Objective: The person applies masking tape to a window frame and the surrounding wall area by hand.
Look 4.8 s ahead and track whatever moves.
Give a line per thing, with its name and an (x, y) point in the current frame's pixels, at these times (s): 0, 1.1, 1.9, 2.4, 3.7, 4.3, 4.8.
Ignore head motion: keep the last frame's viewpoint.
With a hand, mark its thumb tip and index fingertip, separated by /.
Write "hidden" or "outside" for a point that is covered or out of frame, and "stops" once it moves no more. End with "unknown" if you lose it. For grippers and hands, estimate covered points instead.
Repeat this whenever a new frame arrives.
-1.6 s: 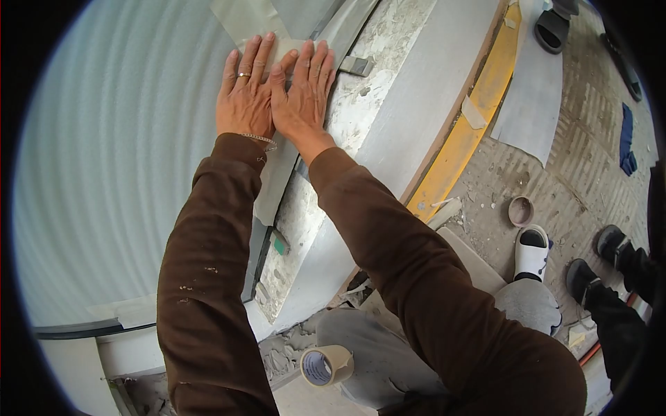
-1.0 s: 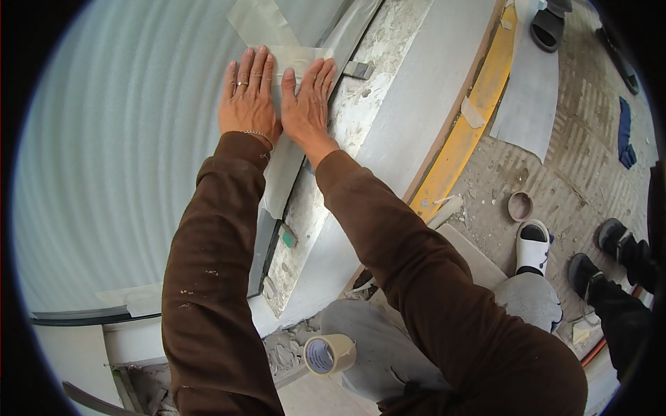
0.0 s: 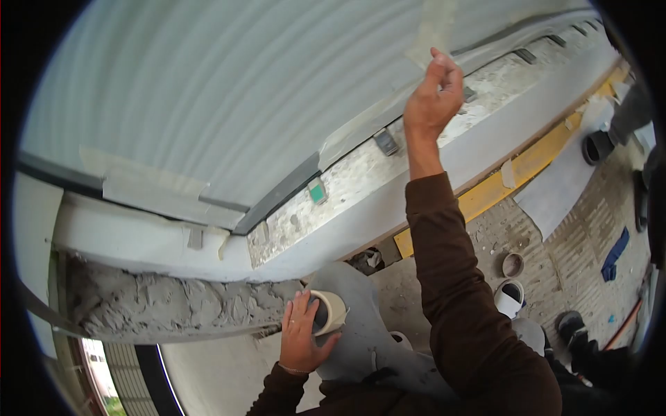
masking tape roll: (326, 312) (273, 288) (275, 298) (262, 301) (260, 299) (234, 332) (224, 297)
wide strip of fresh masking tape: hidden hidden (281, 271) (280, 272) (304, 234) (283, 275) (262, 268)
left hand: (334, 335)/(317, 304) (294, 292)/(282, 286) (289, 296)/(265, 282) (262, 286)/(254, 276) (268, 289)/(258, 272) (254, 294)/(250, 288) (241, 255)/(241, 250)
right hand: (438, 58)/(434, 55) (276, 269)/(279, 265) (268, 250)/(277, 245) (282, 258)/(294, 254) (362, 150)/(379, 152) (256, 317)/(233, 212) (249, 265)/(257, 250)

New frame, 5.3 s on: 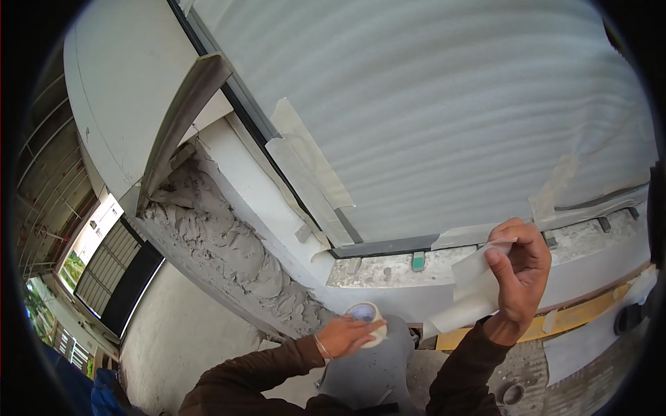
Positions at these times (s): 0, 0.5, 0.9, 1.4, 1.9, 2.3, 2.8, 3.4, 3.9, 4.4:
masking tape roll: (366, 323) (381, 341) (364, 337) (356, 335) stops
wide strip of fresh masking tape: (470, 286) (461, 282) (466, 277) (457, 283) (399, 268) (380, 291) (344, 275) (346, 266) (369, 247) (365, 251)
left hand: (371, 342)/(384, 320) (379, 365)/(393, 341) (366, 364)/(369, 341) (271, 151)/(268, 141) (403, 278)/(397, 245) (370, 267)/(366, 260) (318, 254)/(319, 254) (324, 246)/(322, 246) (343, 230)/(342, 232) (335, 236)/(337, 239)
right hand: (483, 252)/(494, 243) (477, 245)/(484, 241) (480, 239)/(486, 235) (468, 248)/(475, 244) (398, 268)/(398, 253) (371, 260)/(389, 227) (375, 289)/(375, 285) (409, 245)/(411, 258) (380, 281)/(399, 271) (396, 272)/(414, 266)

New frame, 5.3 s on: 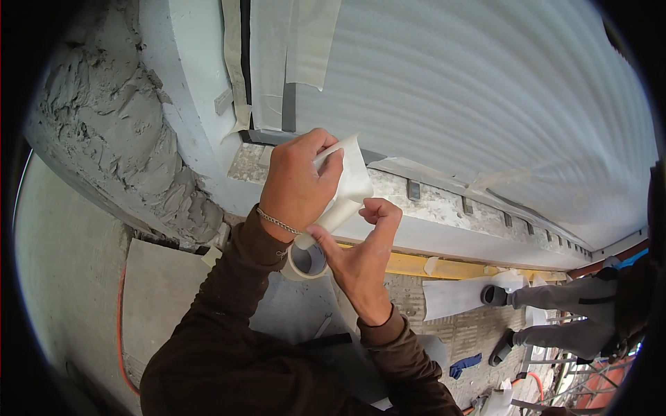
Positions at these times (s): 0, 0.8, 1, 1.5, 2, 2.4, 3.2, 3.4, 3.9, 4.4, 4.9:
wide strip of fresh masking tape: (351, 182) (344, 183) (340, 182) (315, 193) (315, 182) (312, 178) (301, 150) (298, 148) (294, 147) (326, 175) (401, 251)
left hand: (338, 152)/(331, 150) (319, 131)/(315, 133) (315, 135)/(310, 137) (272, 129)/(270, 132) (257, 150)/(257, 148) (264, 162)/(262, 160) (248, 145)/(245, 144) (246, 144)/(244, 143) (237, 139)/(237, 140) (261, 157)/(263, 164) (240, 128)/(248, 133)
right hand: (308, 231)/(372, 198) (382, 220)/(373, 223) (359, 224)/(366, 227) (367, 231)/(359, 239) (363, 218)/(379, 203) (369, 196)/(373, 200) (358, 159)/(363, 161) (356, 159)/(360, 160) (348, 157)/(351, 159) (393, 182)/(402, 179) (479, 244)/(492, 236)

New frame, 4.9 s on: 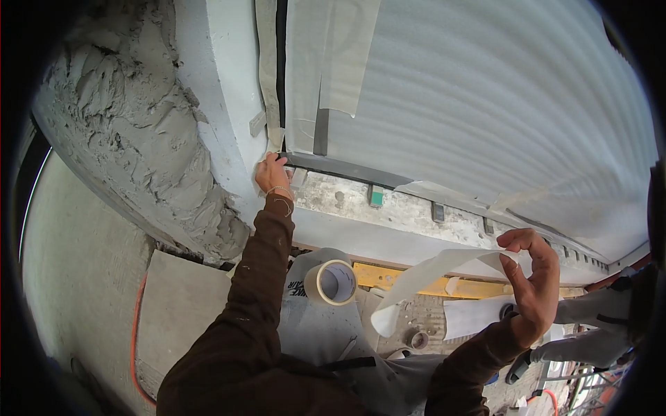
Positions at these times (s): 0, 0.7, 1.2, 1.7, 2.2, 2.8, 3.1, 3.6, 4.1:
wide strip of fresh masking tape: (432, 270) (455, 276) (470, 280) (469, 273) (461, 265) (481, 267) (469, 268) (470, 276) (474, 277)
long narrow strip of old beige tape: (267, 73) (267, 73) (262, 59) (266, 55) (263, 26) (263, 26) (263, 26) (263, 26) (263, 43)
left hand: (272, 150)/(279, 155) (288, 155)/(276, 167) (271, 141)/(271, 148) (267, 143)/(268, 155) (291, 128)/(262, 110) (273, 125)/(267, 112) (280, 127)/(265, 117) (290, 150)/(268, 149) (284, 144)/(270, 142)

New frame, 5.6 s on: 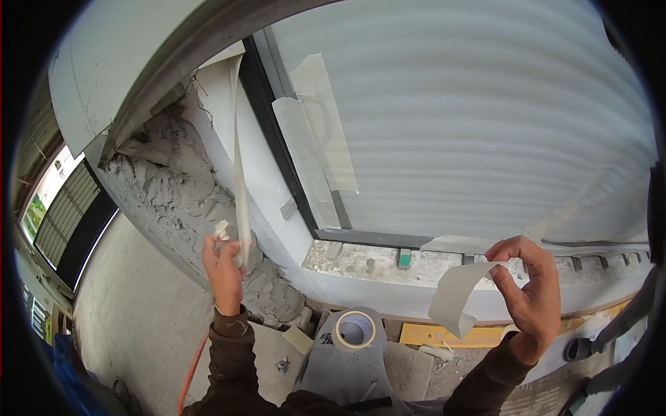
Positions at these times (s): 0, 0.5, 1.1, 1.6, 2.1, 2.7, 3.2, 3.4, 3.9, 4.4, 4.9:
wide strip of fresh masking tape: (454, 290) (440, 292) (423, 290) (410, 300) (423, 296) (418, 293) (417, 287) (398, 283) (402, 284) (358, 256) (348, 241)
long narrow strip of old beige tape: (238, 161) (283, 251) (291, 379) (294, 348) stops
left hand: (229, 240)/(229, 239) (274, 331)/(286, 338) (259, 408)/(251, 409) (263, 368)/(263, 375) (273, 387)/(264, 388) (279, 376)/(271, 382) (287, 333)/(274, 329) (372, 347)/(340, 298) (362, 308)/(363, 297) (315, 247)/(315, 245) (310, 237)/(310, 235)
right hand: (492, 269)/(502, 263) (484, 275)/(494, 266) (457, 269)/(467, 264) (449, 275)/(459, 271) (458, 275)/(467, 271) (454, 271)/(461, 268) (451, 260)/(460, 262) (436, 260)/(448, 265) (452, 249)/(466, 252) (404, 265)/(413, 264) (397, 250)/(400, 249)

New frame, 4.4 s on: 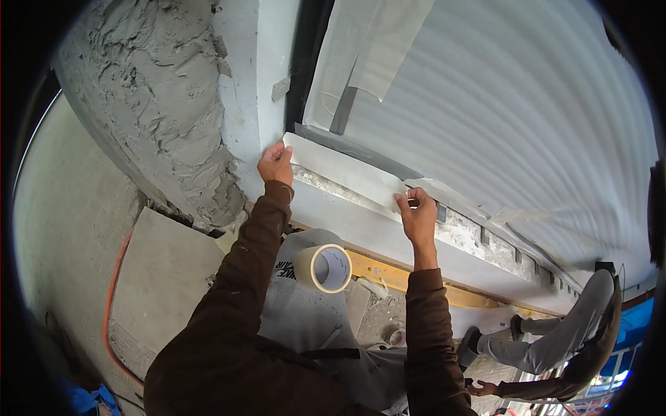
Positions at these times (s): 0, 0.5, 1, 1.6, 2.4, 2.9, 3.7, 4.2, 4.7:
wide strip of fresh masking tape: (343, 170) (336, 149) (337, 144) (340, 145) (338, 144) (340, 144) (336, 145) (342, 147) (343, 148)
left hand: (290, 145)/(288, 143) (286, 131)/(286, 129) (285, 125)/(286, 123) (287, 120)/(286, 121) (291, 136)/(285, 136) (288, 133)/(287, 132) (285, 129)/(284, 131) (300, 129)/(282, 117) (310, 133)/(284, 115)
right hand: (397, 195)/(406, 198) (391, 177)/(394, 177) (390, 172)/(392, 170) (386, 169)/(389, 170) stops

